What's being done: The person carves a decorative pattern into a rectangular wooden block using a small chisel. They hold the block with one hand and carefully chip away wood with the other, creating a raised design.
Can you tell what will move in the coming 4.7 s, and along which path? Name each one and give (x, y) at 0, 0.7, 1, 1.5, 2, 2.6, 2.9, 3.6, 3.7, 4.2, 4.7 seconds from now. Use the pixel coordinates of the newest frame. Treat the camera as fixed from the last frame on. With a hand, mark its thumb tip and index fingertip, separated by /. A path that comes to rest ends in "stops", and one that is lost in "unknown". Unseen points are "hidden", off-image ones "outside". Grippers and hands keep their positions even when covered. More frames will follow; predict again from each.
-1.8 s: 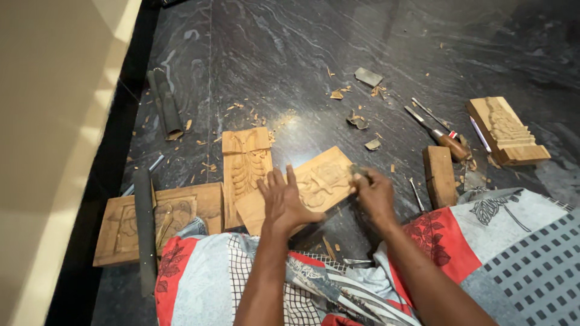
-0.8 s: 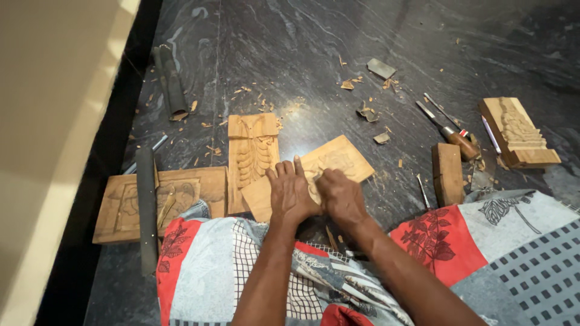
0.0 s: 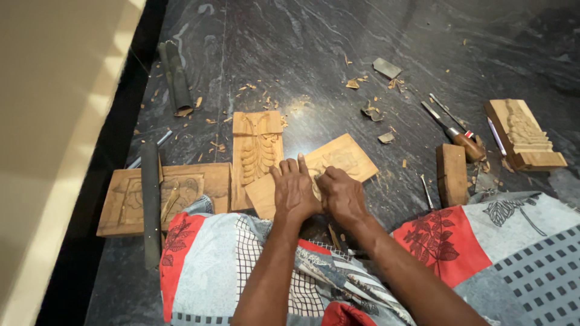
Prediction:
small folded piece of gray sandpaper: hidden hidden hidden hidden (353, 166) (332, 171) (331, 170) (332, 168) (322, 177) hidden hidden
right hand: (328, 185)/(328, 181) (328, 183)/(324, 177) (326, 188)/(321, 177) (329, 182)/(326, 180) (355, 167)/(351, 171) (336, 176)/(338, 174) (335, 179)/(329, 175) (332, 174)/(336, 175) (330, 181)/(328, 178) (331, 178)/(327, 172) (333, 178)/(334, 175)

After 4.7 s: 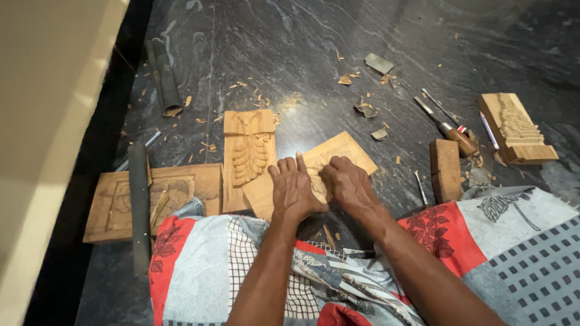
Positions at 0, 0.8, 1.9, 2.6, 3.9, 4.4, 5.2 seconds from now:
light wooden block with shallow floral carving: (310, 177) (311, 180) (311, 177) (311, 177) (322, 168) (349, 151) (324, 185)
small folded piece of gray sandpaper: hidden (338, 166) (313, 179) (355, 165) (361, 145) (364, 149) (368, 156)
left hand: (325, 207)/(295, 152) (326, 212)/(288, 151) (311, 217)/(286, 159) (313, 219)/(286, 159) (303, 190)/(324, 147) (355, 153)/(402, 123) (320, 168)/(320, 165)
right hand: (328, 177)/(328, 174) (343, 169)/(342, 167) (320, 181)/(322, 180) (359, 164)/(363, 148) (363, 150)/(365, 150) (386, 149)/(376, 152) (368, 159)/(366, 159)

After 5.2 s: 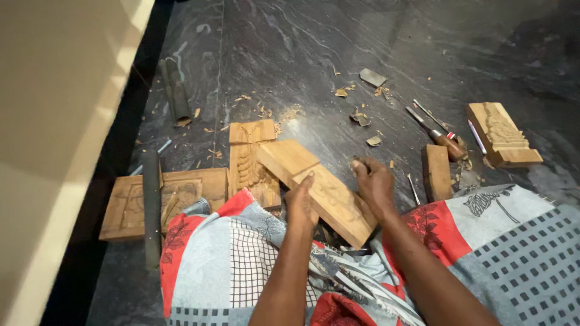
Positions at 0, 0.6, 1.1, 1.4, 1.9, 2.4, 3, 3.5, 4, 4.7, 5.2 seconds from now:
small folded piece of gray sandpaper: (357, 162) (329, 186) (323, 185) (323, 185) (326, 183) (331, 188) (328, 183) (333, 188) (330, 188) (324, 184) (343, 171)
right hand: (357, 165)/(356, 166) (327, 189)/(336, 196) (325, 187)/(332, 189) (328, 187)/(333, 190) (327, 183)/(335, 186) (327, 192)/(333, 197) (329, 184)/(333, 188) (331, 187)/(335, 192) (327, 188)/(332, 191) (327, 184)/(334, 186) (342, 172)/(344, 173)

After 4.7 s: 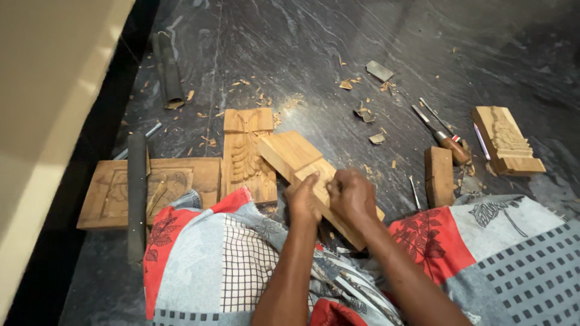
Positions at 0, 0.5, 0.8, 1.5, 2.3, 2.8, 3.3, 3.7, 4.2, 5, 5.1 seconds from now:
small folded piece of gray sandpaper: (330, 183) (351, 171) (334, 185) (334, 183) (334, 180) (333, 182) (334, 185) (327, 184) (327, 182) (337, 175) (356, 168)
left hand: (319, 174)/(313, 169) (316, 172)/(311, 165) (318, 171)/(314, 169) (317, 171)/(314, 165) (316, 168)/(312, 162) (314, 168)/(310, 161) (316, 168)/(311, 160) (315, 169)/(313, 163) (314, 168)/(307, 161) (314, 169)/(309, 159) (314, 168)/(310, 156)
right hand: (333, 183)/(340, 186) (350, 172)/(351, 173) (331, 189)/(338, 194) (332, 180)/(337, 181) (330, 186)/(332, 186) (332, 185)/(333, 186) (330, 188)/(332, 192) (337, 182)/(340, 186) (333, 180)/(336, 182) (337, 176)/(337, 179) (352, 172)/(355, 170)

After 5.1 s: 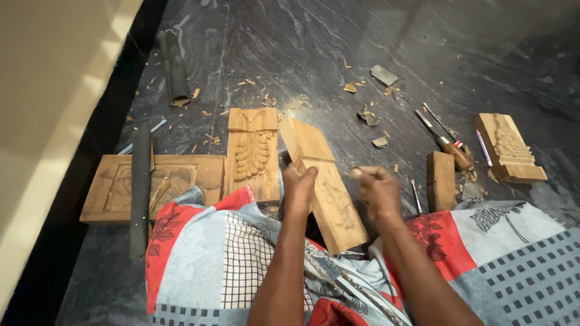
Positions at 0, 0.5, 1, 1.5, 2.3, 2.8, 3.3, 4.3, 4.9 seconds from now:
small folded piece of gray sandpaper: (356, 169) (338, 176) (339, 184) (335, 184) (349, 175) (336, 180) (333, 180) (335, 178) (342, 179)
left hand: (315, 168)/(311, 156) (337, 199)/(312, 154) (332, 199)/(316, 156) (333, 197)/(317, 155) (333, 199)/(313, 157) (332, 199)/(314, 156) (330, 199)/(311, 157) (337, 195)/(317, 157) (338, 191)/(318, 155)
right hand: (352, 174)/(355, 172) (337, 179)/(339, 180) (334, 185)/(336, 185) (331, 186)/(333, 188) (349, 177)/(351, 177) (337, 182)/(342, 187) (337, 182)/(342, 188) (343, 177)/(345, 184) (341, 179)/(342, 186)

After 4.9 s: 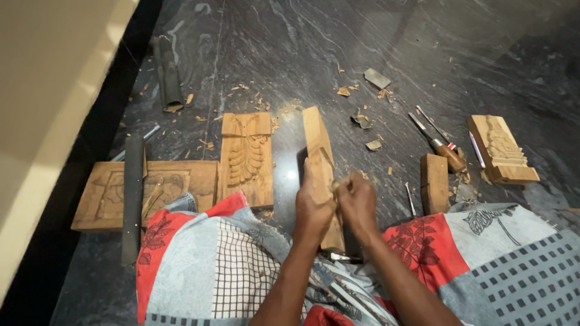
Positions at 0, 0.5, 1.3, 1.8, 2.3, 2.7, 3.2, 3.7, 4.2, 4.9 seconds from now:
right hand: (336, 182)/(337, 189) (337, 180)/(341, 187) (331, 185)/(333, 185) (337, 183)/(335, 181) (335, 185)/(336, 183) (339, 181)/(337, 175) (333, 188)/(333, 185) stops

